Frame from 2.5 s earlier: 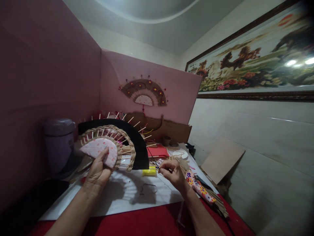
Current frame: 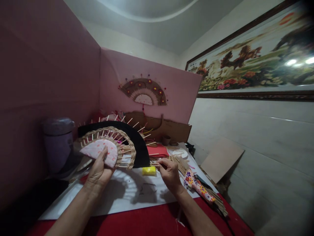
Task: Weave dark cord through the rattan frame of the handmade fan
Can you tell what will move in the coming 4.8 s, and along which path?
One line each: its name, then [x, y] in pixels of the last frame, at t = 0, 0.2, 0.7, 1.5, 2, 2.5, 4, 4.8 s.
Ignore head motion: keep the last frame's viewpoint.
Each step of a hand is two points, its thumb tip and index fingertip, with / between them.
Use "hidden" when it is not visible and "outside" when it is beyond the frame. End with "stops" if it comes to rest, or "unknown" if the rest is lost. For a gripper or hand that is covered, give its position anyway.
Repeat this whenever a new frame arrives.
handmade woven fan with black band: [114, 140] [113, 142] [113, 142] [121, 145] [119, 143] [117, 143] [125, 144] [133, 154]
black cord strand: [156, 163] [155, 162] [155, 163] [156, 168] [155, 166] [153, 166] [164, 163] [162, 168]
left hand: [109, 149]/[108, 143] [108, 149]/[107, 143] [108, 149]/[108, 143] [115, 151]/[116, 145] [112, 151]/[112, 145] [112, 151]/[110, 146] [120, 151]/[119, 146] [122, 153]/[124, 149]
right hand: [156, 163]/[155, 167] [159, 163]/[157, 165] [162, 164]/[159, 165] [155, 172]/[154, 176] [152, 169]/[153, 177] [153, 168]/[151, 170] [169, 154]/[166, 156] [165, 155]/[165, 160]

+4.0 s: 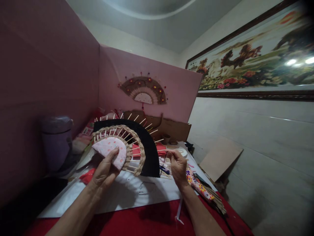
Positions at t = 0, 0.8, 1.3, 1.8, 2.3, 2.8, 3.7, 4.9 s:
handmade woven fan with black band: [125, 143] [133, 152] [132, 150] [126, 143] [125, 143] [124, 143] [136, 146] [156, 143]
black cord strand: [164, 161] [161, 166] [161, 160] [161, 163] [159, 167] [159, 167] hidden hidden
left hand: [119, 149]/[118, 144] [122, 152]/[124, 147] [122, 151]/[124, 146] [118, 150]/[119, 144] [117, 150]/[119, 145] [117, 150]/[118, 145] [129, 152]/[132, 146] [139, 163]/[140, 165]
right hand: [169, 152]/[166, 154] [165, 153]/[165, 158] [160, 157]/[160, 162] [158, 161]/[154, 161] [158, 171]/[158, 162] [158, 173]/[157, 166] [151, 171]/[147, 176] [177, 149]/[171, 149]

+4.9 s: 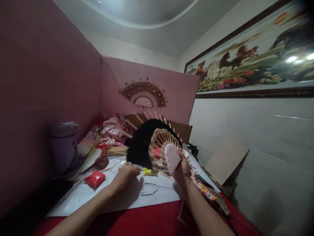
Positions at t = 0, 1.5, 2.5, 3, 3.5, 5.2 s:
handmade woven fan with black band: [156, 144] [169, 141] [168, 143] [170, 142] [174, 142] [179, 135]
black cord strand: hidden [160, 180] [148, 164] [148, 164] [148, 164] [157, 165]
left hand: [139, 164]/[141, 167] [87, 158]/[90, 146] [122, 139]/[121, 139] [111, 139]/[111, 144] [130, 153]/[134, 148] [138, 166]/[142, 168]
right hand: [177, 150]/[171, 150] [188, 150]/[185, 154] [185, 152]/[183, 150] [186, 152]/[183, 150] [189, 151]/[185, 149] [192, 148]/[187, 148]

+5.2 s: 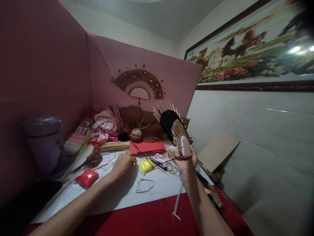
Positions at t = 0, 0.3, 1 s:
handmade woven fan with black band: [177, 131] [181, 126] [199, 109]
left hand: [134, 163]/[137, 165] [153, 172]/[158, 168] [127, 145]/[126, 140]
right hand: [191, 145]/[185, 144] [195, 142]/[189, 142] [214, 131]/[211, 133]

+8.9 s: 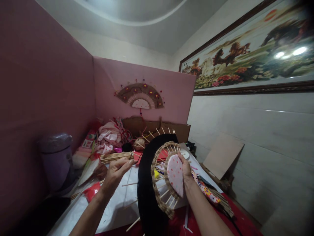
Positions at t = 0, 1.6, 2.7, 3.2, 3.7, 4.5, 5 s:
handmade woven fan with black band: [159, 176] [163, 171] [168, 159] [170, 158] [171, 157] [173, 156] [173, 155]
left hand: [133, 162]/[134, 169] [132, 161]/[138, 168] [139, 168]/[141, 170] [126, 156]/[138, 171] [130, 157]/[139, 168] [133, 158]/[138, 167] [135, 158]/[138, 176]
right hand: [179, 153]/[176, 156] [183, 153]/[178, 154] [190, 153]/[185, 155] [190, 154]/[184, 155] unknown

